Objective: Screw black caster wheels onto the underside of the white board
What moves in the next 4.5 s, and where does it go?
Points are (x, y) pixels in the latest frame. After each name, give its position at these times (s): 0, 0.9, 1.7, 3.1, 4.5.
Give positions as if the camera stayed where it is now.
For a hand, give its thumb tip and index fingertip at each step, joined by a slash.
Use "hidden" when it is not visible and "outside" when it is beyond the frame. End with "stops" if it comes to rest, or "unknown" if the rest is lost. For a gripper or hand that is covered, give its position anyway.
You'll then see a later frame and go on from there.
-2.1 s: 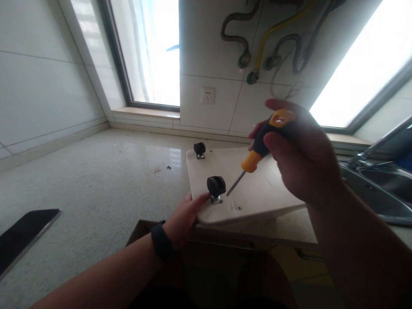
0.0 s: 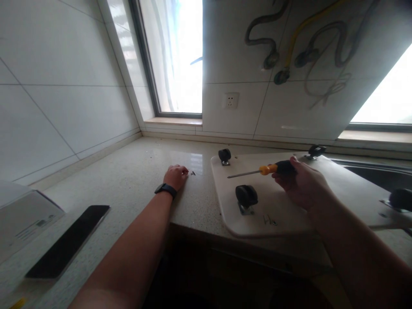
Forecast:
small dark screw: (192, 173) hidden hidden (224, 176) (222, 174)
left hand: (187, 173)/(188, 172) (191, 175)/(194, 175) (193, 176)/(194, 177) (223, 177)/(222, 179) (219, 175)/(221, 178)
right hand: (289, 160)/(287, 161) (287, 159)/(287, 161) (288, 159)/(287, 160) (297, 155)/(297, 158) (294, 156)/(298, 157)

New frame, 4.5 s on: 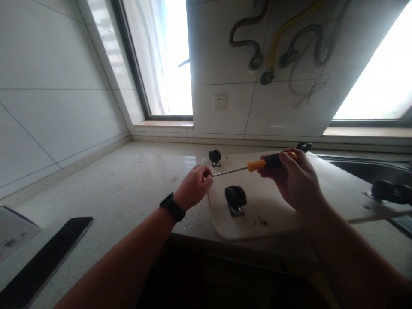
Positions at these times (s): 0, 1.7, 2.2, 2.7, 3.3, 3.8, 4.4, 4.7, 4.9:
orange and black screwdriver: (257, 165) (313, 168) (300, 178) (288, 180) (273, 176) (260, 172) (255, 175) (255, 179) (259, 180)
white board with black casters: (283, 192) (274, 188) (273, 192) (272, 192) (272, 192) (272, 192) stops
small dark screw: (211, 176) (246, 215) (246, 212) (243, 207) (241, 207) (239, 222) (241, 229) stops
left hand: (209, 177)/(211, 180) (232, 197)/(221, 181) (241, 201)/(223, 182) (241, 202)/(224, 182) (232, 202)/(236, 197) (236, 216)/(248, 215) stops
right hand: (279, 153)/(285, 154) (368, 126)/(343, 130) (343, 136)/(340, 133) (322, 146)/(331, 136) (290, 157)/(283, 125) (255, 154)/(249, 124) (257, 145)/(238, 116) (248, 148)/(239, 119) (256, 149)/(248, 117)

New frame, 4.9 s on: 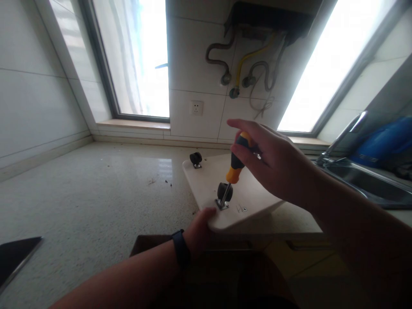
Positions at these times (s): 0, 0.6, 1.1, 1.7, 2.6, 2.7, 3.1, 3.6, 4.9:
right hand: (232, 148)/(226, 124) (245, 152)/(240, 127) (229, 143)/(232, 139) (228, 144)/(218, 129) (220, 148)/(220, 135) (229, 146)/(219, 133) (221, 150)/(219, 126) (215, 152)/(215, 135) (228, 148)/(220, 132)

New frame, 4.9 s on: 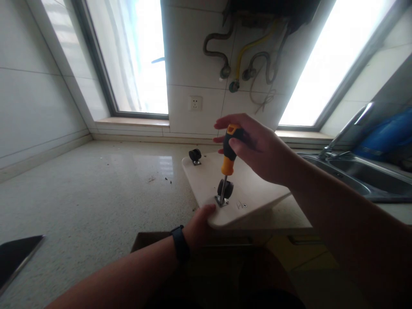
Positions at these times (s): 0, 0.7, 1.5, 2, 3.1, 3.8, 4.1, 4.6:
orange and black screwdriver: (228, 164) (228, 163) (226, 166) (230, 166) (227, 167) (299, 170) (325, 244) (310, 251)
white board with black casters: (241, 181) (241, 181) (241, 181) (241, 181) (240, 182) (243, 181) (249, 186) (253, 187)
left hand: (215, 203)/(223, 200) (215, 203)/(224, 201) (215, 203)/(223, 200) (215, 203)/(223, 201) (214, 204)/(224, 199) (222, 205)/(231, 206) (244, 220)/(251, 223) (193, 203)/(196, 201)
right hand: (227, 142)/(218, 126) (223, 141)/(218, 125) (220, 146)/(230, 134) (231, 142)/(219, 126) (217, 156)/(219, 131) (304, 132)/(306, 120) (302, 197)/(301, 199) (293, 205)/(296, 196)

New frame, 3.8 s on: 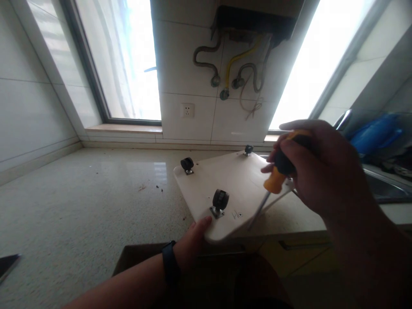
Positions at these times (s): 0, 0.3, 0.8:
orange and black screwdriver: (276, 179) (307, 249) (296, 256)
white board with black casters: (232, 187) (238, 192) (242, 193)
left hand: (210, 214)/(220, 213) (231, 228)/(240, 230) (181, 212)/(184, 209)
right hand: (277, 143)/(280, 131) (286, 203)/(286, 205) (278, 211)/(283, 201)

